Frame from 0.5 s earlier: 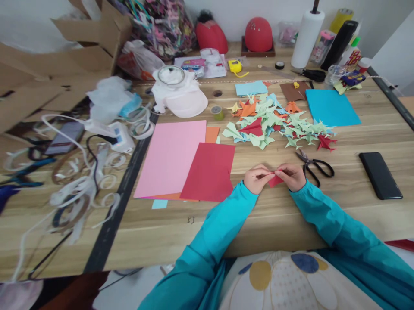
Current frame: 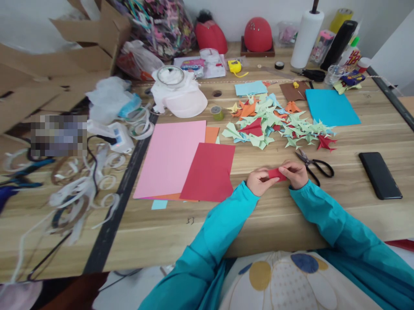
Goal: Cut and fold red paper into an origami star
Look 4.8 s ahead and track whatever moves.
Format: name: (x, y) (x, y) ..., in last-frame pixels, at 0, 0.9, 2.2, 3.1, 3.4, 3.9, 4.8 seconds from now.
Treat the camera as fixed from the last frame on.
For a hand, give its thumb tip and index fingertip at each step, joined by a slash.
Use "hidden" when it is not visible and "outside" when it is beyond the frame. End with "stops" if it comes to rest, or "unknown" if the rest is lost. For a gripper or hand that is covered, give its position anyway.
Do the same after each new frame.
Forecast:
small folded red paper: (276, 174) (280, 167) (273, 172) (269, 182) (271, 173) (271, 169) (277, 168)
left hand: (280, 179)/(278, 179) (272, 169)/(271, 162) (270, 168)/(272, 169) (272, 173)/(273, 174) (268, 167)/(269, 168) (270, 168)/(267, 162) (277, 176)/(276, 164)
right hand: (279, 169)/(280, 172) (282, 162)/(285, 170) (277, 168)/(276, 172) (270, 180)/(271, 183) (275, 172)/(274, 177) (277, 168)/(280, 177) (281, 163)/(278, 163)

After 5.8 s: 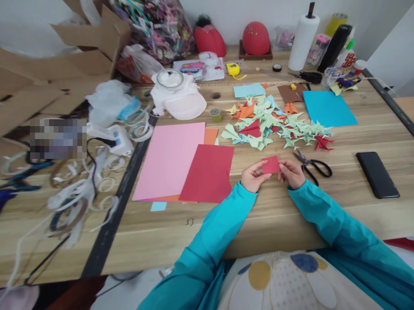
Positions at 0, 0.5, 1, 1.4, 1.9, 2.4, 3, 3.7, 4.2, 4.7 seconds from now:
left hand: (273, 176)/(269, 161) (273, 177)/(268, 162) (273, 173)/(268, 166) (267, 168)/(261, 166) (268, 170)/(267, 169) (272, 173)/(270, 171) (268, 169)/(266, 169) (275, 175)/(271, 182) stops
right hand: (280, 165)/(276, 164) (279, 166)/(277, 159) (276, 170)/(275, 167) (276, 172)/(275, 168) (274, 174)/(272, 171) (275, 169)/(276, 167) (277, 167)/(279, 166) stops

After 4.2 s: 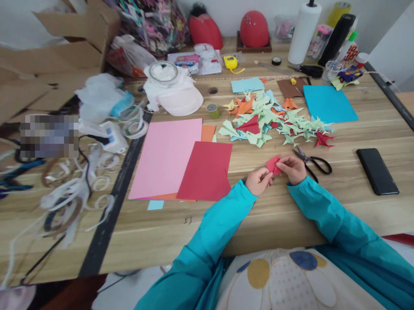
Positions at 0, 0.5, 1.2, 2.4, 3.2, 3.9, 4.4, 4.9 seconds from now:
small folded red paper: (274, 165) (275, 165) (272, 168) (274, 166) (271, 168) (272, 170) (271, 174) (273, 175)
left hand: (275, 174)/(271, 181) (274, 174)/(272, 181) (277, 173)/(275, 176) (274, 177)/(272, 179) (277, 173)/(275, 177) (278, 176)/(275, 180) (279, 179)/(275, 181) (281, 181)/(273, 185)
right hand: (276, 164)/(279, 164) (277, 163)/(282, 162) (274, 167)/(280, 160) (277, 163)/(282, 157) (274, 168)/(278, 161) (274, 170)/(275, 179) (271, 175)/(270, 187) (274, 175)/(271, 179)

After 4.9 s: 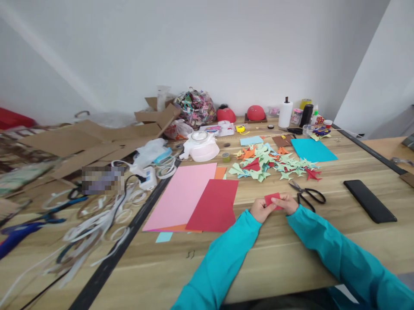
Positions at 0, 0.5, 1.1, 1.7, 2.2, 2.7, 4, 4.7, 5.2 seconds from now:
left hand: (279, 204)/(274, 212) (278, 203)/(277, 210) (274, 201)/(268, 210) (272, 199)/(264, 209) (270, 194)/(269, 205) (267, 194)/(266, 205) (267, 193)/(264, 196) (267, 192)/(267, 197) (269, 193)/(270, 198)
right hand: (272, 200)/(272, 206) (271, 199)/(274, 212) (270, 199)/(274, 209) (272, 194)/(280, 208) (269, 199)/(274, 212) (269, 200)/(272, 210) (273, 197)/(272, 189) (271, 203)/(266, 202) (270, 199)/(270, 207)

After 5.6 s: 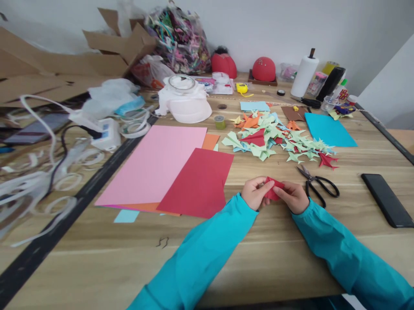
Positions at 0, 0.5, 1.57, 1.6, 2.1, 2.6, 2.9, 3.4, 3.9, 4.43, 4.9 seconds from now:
small folded red paper: (274, 189) (273, 190) (272, 188) (272, 189) (273, 189) (272, 190) (273, 192) (271, 194) (272, 195) (272, 193) (279, 198)
left hand: (276, 180)/(275, 187) (275, 179)/(274, 188) (275, 179)/(272, 186) (275, 179)/(272, 186) (276, 180)/(273, 186) (278, 182)/(272, 191) (277, 182)/(274, 190) (271, 176)/(270, 194) (280, 186)/(273, 192) (273, 176)/(274, 192) (281, 193)/(274, 202)
right hand: (274, 189)/(271, 194) (273, 189)/(272, 196) (274, 190)/(277, 197) (274, 189)/(277, 197) (275, 187)/(279, 199) (275, 188)/(279, 199) (274, 190)/(277, 197) (274, 190)/(278, 199) (275, 191)/(278, 199) (276, 189)/(278, 198) (277, 185)/(280, 192)

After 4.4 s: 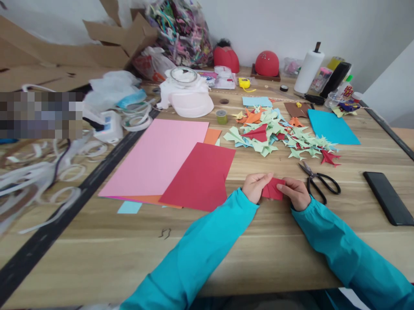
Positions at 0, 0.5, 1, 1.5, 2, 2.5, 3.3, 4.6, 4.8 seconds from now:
small folded red paper: (273, 189) (280, 193) (280, 192) (282, 188) (288, 183) (284, 185) (281, 186) (273, 186) (273, 187)
left hand: (275, 172)/(275, 187) (283, 188)/(275, 197) (276, 189)/(271, 198) (275, 189)/(274, 196) (272, 190)/(274, 196) (283, 187)/(276, 198) (282, 184)/(277, 194) (280, 178)/(276, 183) (281, 180)/(277, 185)
right hand: (277, 185)/(279, 193) (279, 181)/(281, 188) (278, 181)/(282, 188) (283, 176)/(285, 183) (288, 172)/(291, 179) (279, 184)/(280, 184) (282, 178)/(280, 183) (275, 185)/(277, 192) (275, 185)/(276, 194)

